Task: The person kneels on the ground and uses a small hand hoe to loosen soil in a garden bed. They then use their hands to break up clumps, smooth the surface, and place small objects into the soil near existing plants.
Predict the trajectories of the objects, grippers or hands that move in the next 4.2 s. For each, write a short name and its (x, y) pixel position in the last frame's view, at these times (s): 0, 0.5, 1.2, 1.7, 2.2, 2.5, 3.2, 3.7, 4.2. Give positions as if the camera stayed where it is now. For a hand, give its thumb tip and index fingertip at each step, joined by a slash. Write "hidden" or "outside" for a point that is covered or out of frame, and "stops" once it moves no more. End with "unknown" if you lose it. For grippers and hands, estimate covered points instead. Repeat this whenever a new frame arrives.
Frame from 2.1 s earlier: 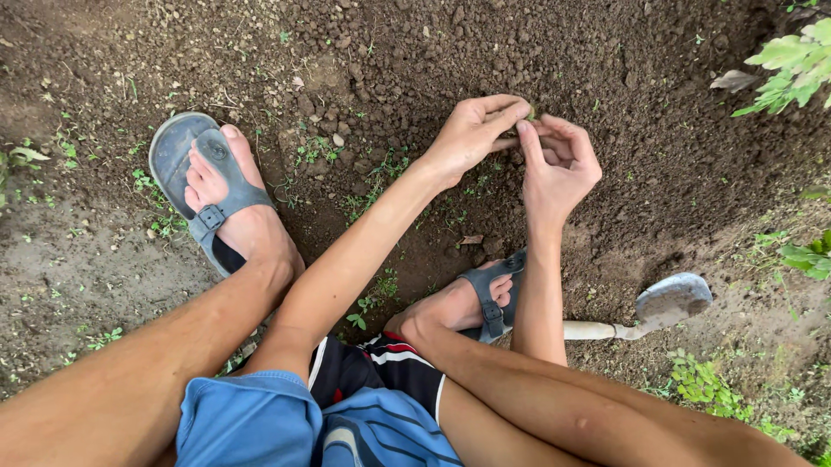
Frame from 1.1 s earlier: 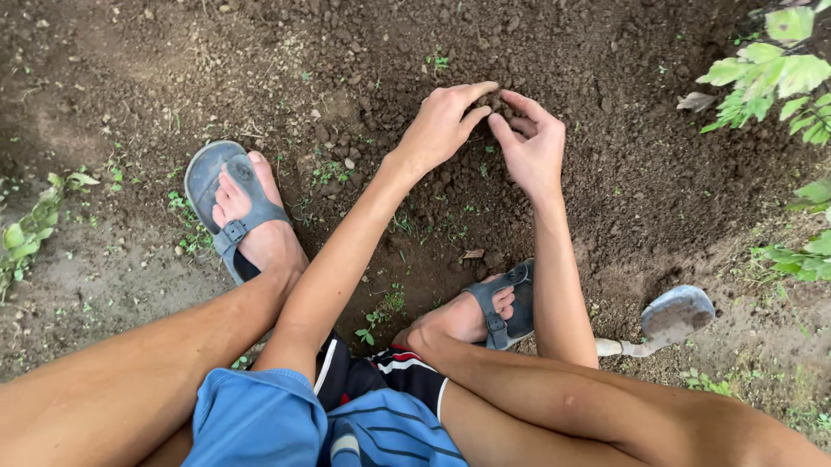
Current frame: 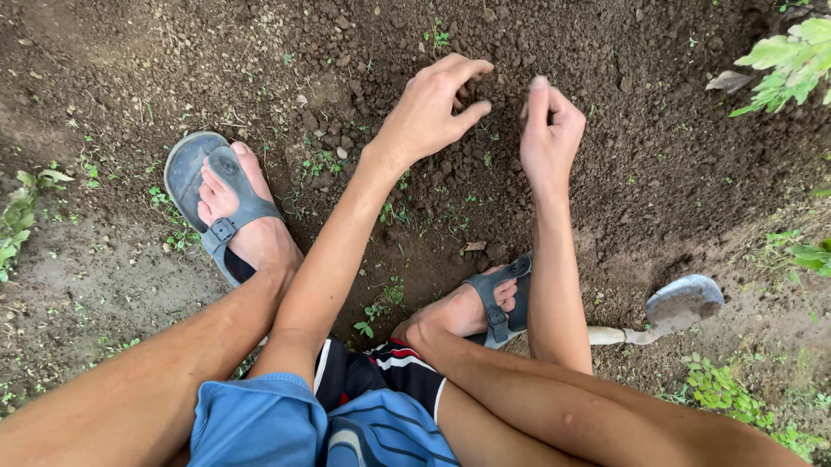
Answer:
left hand: (488, 110)/(488, 69) (481, 117)/(486, 96) (477, 116)/(482, 100) (485, 109)/(464, 110) (463, 163)/(466, 146) (465, 160)/(464, 149) (475, 144)/(461, 142) (470, 185)/(485, 148) (492, 136)/(494, 89)
right hand: (537, 86)/(522, 113) (496, 118)/(501, 97) (497, 116)/(498, 103) (487, 150)/(500, 122) (477, 161)/(484, 152) (493, 142)/(494, 151) (484, 175)/(502, 155) (483, 159)/(493, 163) (565, 133)/(592, 108)

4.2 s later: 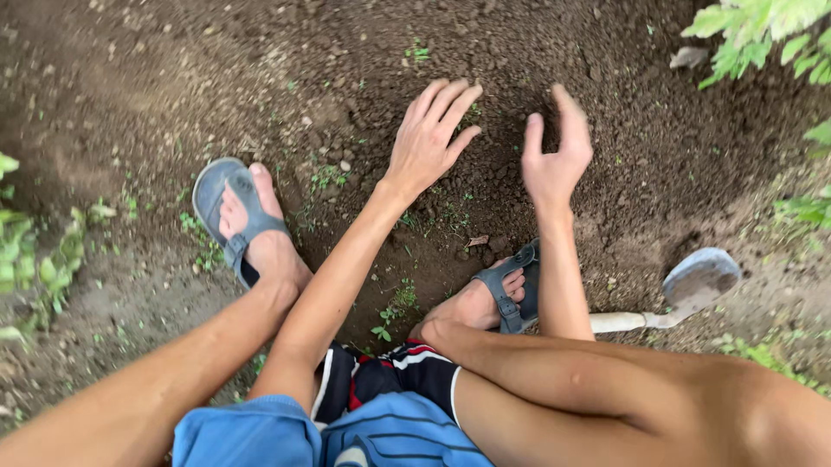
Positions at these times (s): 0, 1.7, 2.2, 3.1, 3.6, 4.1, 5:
left hand: (474, 130)/(469, 87) (655, 61)/(657, 14) (654, 72)/(658, 14) (518, 107)/(519, 105) (532, 94)/(537, 98) (562, 32)/(583, 23) (596, 40)/(641, 36)
right hand: (540, 118)/(560, 90) (652, 86)/(666, 73) unknown

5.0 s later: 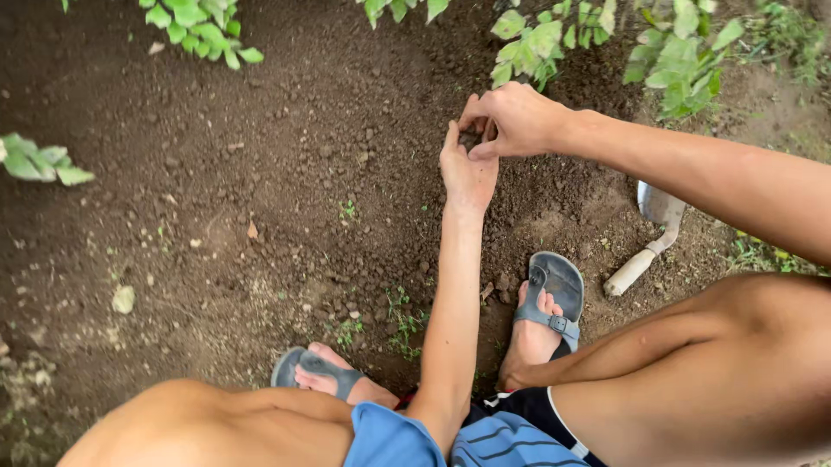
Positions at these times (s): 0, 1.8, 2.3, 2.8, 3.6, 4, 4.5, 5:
bunch of green weeds: hidden hidden (357, 294) (384, 247) (455, 274) (479, 242) (446, 245) (461, 235)
right hand: (477, 152)/(469, 126) (364, 350)/(340, 347) (372, 300)/(357, 267) (397, 245)/(384, 229) (441, 289)/(447, 262) (469, 262)/(466, 240) (427, 281)/(415, 232) (438, 246)/(444, 235)

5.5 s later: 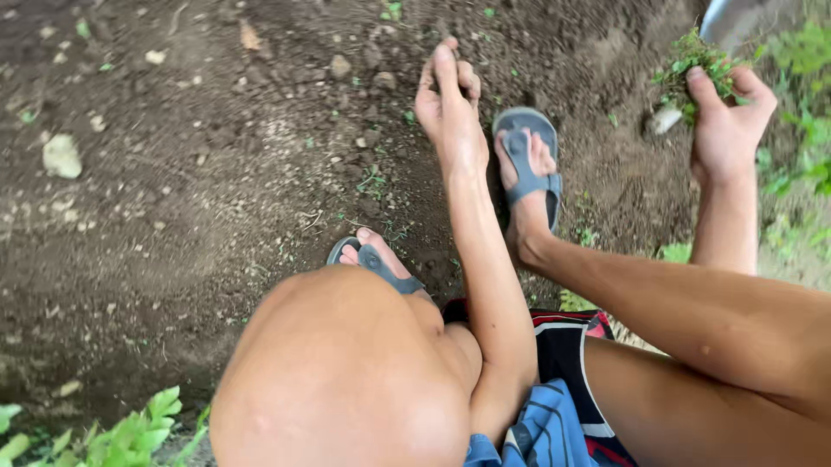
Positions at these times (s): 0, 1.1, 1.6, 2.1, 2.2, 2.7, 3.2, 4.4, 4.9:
bunch of green weeds: (695, 71) (688, 128) stops
left hand: (446, 51)/(462, 42) (484, 40)/(471, 2) (445, 5)/outside outside/(465, 23) outside/(460, 16) (426, 36)/(439, 21) (383, 49)/(405, 35) (356, 72)/(348, 60) (417, 79)/(374, 46)
right hand: (700, 79)/(719, 68) outside/(540, 8) outside unknown

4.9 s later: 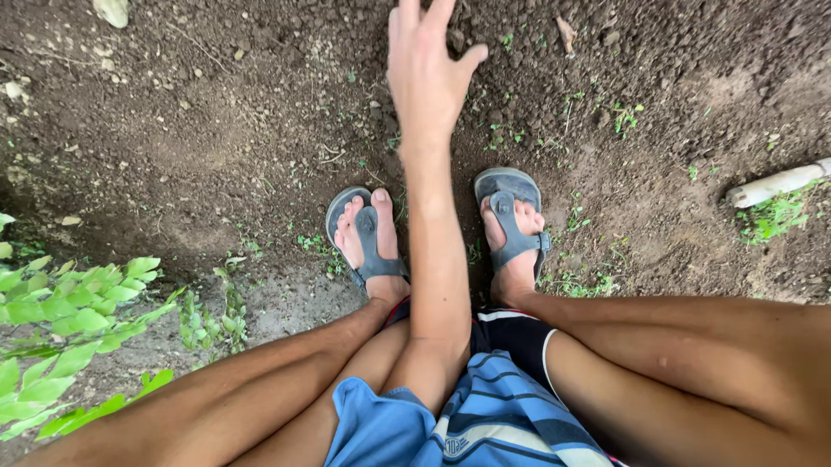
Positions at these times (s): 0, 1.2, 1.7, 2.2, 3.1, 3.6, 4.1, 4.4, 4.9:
small green weed sprig: outside outside outside outside (348, 33) (271, 83) (297, 54) (328, 92) (349, 92)
left hand: (484, 37)/outside (561, 25)/outside (554, 29)/outside (723, 15)/outside outside (324, 99)/(323, 77) (363, 74)/(346, 90) (352, 111)/(353, 96) (365, 121)/(352, 113)
right hand: (488, 232)/(484, 195) (665, 34)/(695, 2) (609, 25)/outside outside (706, 70)/(758, 43) (723, 46)/(740, 38) (492, 139)/(508, 101) (466, 117)/(470, 89) (446, 174)/(426, 152)

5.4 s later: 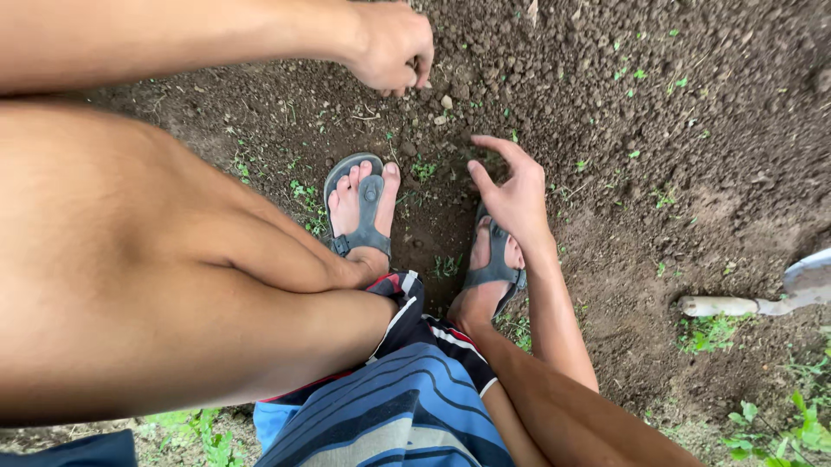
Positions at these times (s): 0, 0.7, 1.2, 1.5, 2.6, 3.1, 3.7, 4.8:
left hand: (413, 77)/(413, 82) (411, 106)/(408, 95) outside outside (644, 59)/(641, 59) outside outside outside
right hand: (470, 163)/(475, 136) outside outside outside outside/(776, 11) outside outside outside

